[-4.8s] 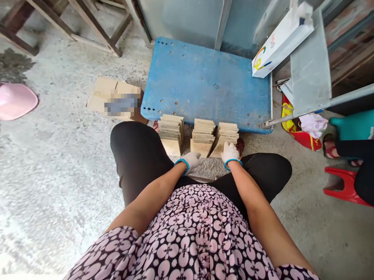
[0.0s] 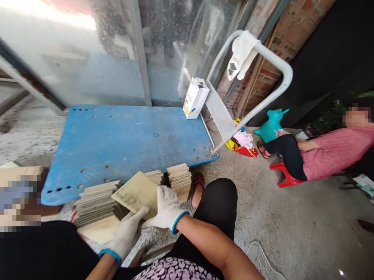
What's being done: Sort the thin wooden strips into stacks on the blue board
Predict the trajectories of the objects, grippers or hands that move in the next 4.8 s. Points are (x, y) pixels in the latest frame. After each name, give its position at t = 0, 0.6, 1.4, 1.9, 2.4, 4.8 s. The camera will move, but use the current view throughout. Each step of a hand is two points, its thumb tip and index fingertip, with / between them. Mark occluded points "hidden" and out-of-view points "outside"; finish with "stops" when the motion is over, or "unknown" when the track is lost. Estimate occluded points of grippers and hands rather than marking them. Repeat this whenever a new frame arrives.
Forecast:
thin wooden strip: (138, 195) (144, 195) (164, 162) (173, 146) (173, 144) (170, 147)
left hand: (149, 207)/(151, 196) (154, 208)/(153, 200) (151, 200)/(160, 203) unknown

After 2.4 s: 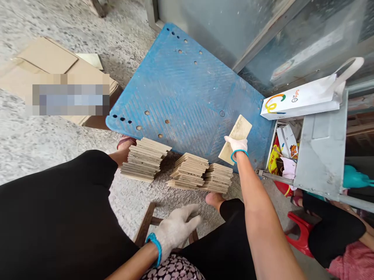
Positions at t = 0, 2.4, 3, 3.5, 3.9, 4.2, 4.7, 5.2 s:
thin wooden strip: hidden (210, 185) (209, 194) (214, 214) (221, 219) (210, 210) (207, 198) (204, 210)
left hand: (198, 220)/(199, 208) (200, 223)/(197, 226) (198, 224)/(196, 222) (195, 225)/(201, 206) (201, 224)/(203, 218) (199, 219)/(199, 219) unknown
right hand: (225, 138)/(242, 140) (208, 185)/(220, 182) (208, 195)/(229, 190) (211, 217)/(238, 208) (220, 229)/(251, 212) (221, 220)/(247, 205) (190, 220)/(220, 195) (206, 212)/(210, 200)

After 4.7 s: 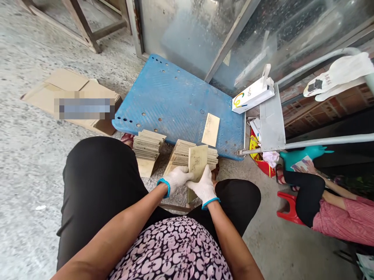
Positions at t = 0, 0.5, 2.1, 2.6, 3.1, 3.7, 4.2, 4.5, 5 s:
thin wooden strip: (198, 167) (197, 174) (210, 130) (213, 129) (214, 129) (213, 127) stops
right hand: (187, 183)/(208, 166) (198, 175)/(200, 169) (241, 129)/(239, 131) (237, 129)/(235, 131) (239, 130)/(237, 131) stops

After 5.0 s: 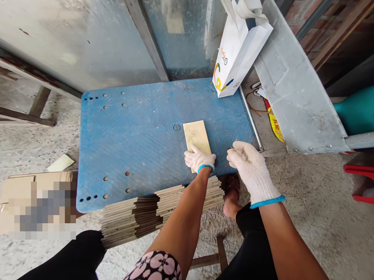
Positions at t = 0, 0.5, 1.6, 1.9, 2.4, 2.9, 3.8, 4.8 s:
thin wooden strip: (198, 142) (198, 143) (200, 142) (200, 142) (211, 152) stops
left hand: (213, 157)/(191, 147) (213, 156)/(190, 145) (209, 172)/(214, 152) (209, 171)/(213, 152) (206, 188)/(198, 168) (201, 226)/(205, 205) (205, 236)/(208, 220) unknown
right hand: (229, 152)/(232, 145) (228, 150)/(231, 144) (226, 149)/(229, 146) (225, 149)/(228, 148) (229, 152)/(234, 150) (232, 156)/(235, 153) (232, 159)/(236, 158) (231, 159)/(233, 155)

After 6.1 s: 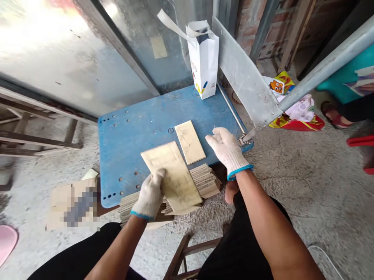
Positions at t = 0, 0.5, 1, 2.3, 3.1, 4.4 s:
thin wooden strip: (172, 177) (184, 143) (189, 141) stops
left hand: (166, 168)/(172, 167) (178, 134)/(180, 134) (184, 133)/(185, 135) (187, 139)/(179, 141) (185, 141)/(178, 140) (195, 206)/(200, 189)
right hand: (207, 136)/(211, 131) (210, 133)/(214, 130) (201, 137)/(206, 134) (197, 140)/(203, 136) (197, 140)/(202, 137) (201, 137)/(205, 132)

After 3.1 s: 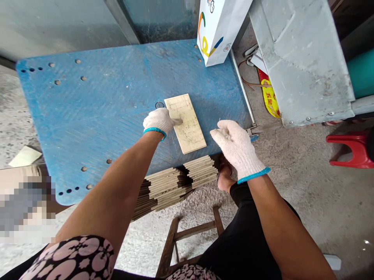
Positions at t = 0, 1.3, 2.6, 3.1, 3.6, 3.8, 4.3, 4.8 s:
thin wooden strip: hidden (205, 180) (206, 196) (204, 197) (204, 207) (180, 210) (134, 171) (148, 165)
left hand: (180, 124)/(169, 120) (191, 199)/(197, 181) (204, 211)/(207, 200) (203, 209)/(209, 197) (198, 213)/(196, 212) (167, 213)/(169, 202) (104, 191)/(126, 174) (100, 187)/(126, 171)
right hand: (213, 132)/(216, 127) (228, 133)/(228, 123) (230, 138)/(229, 129) (230, 139)/(230, 130) (224, 145)/(225, 137) (199, 169)/(204, 150) (142, 208)/(152, 156) (139, 187)/(156, 144)

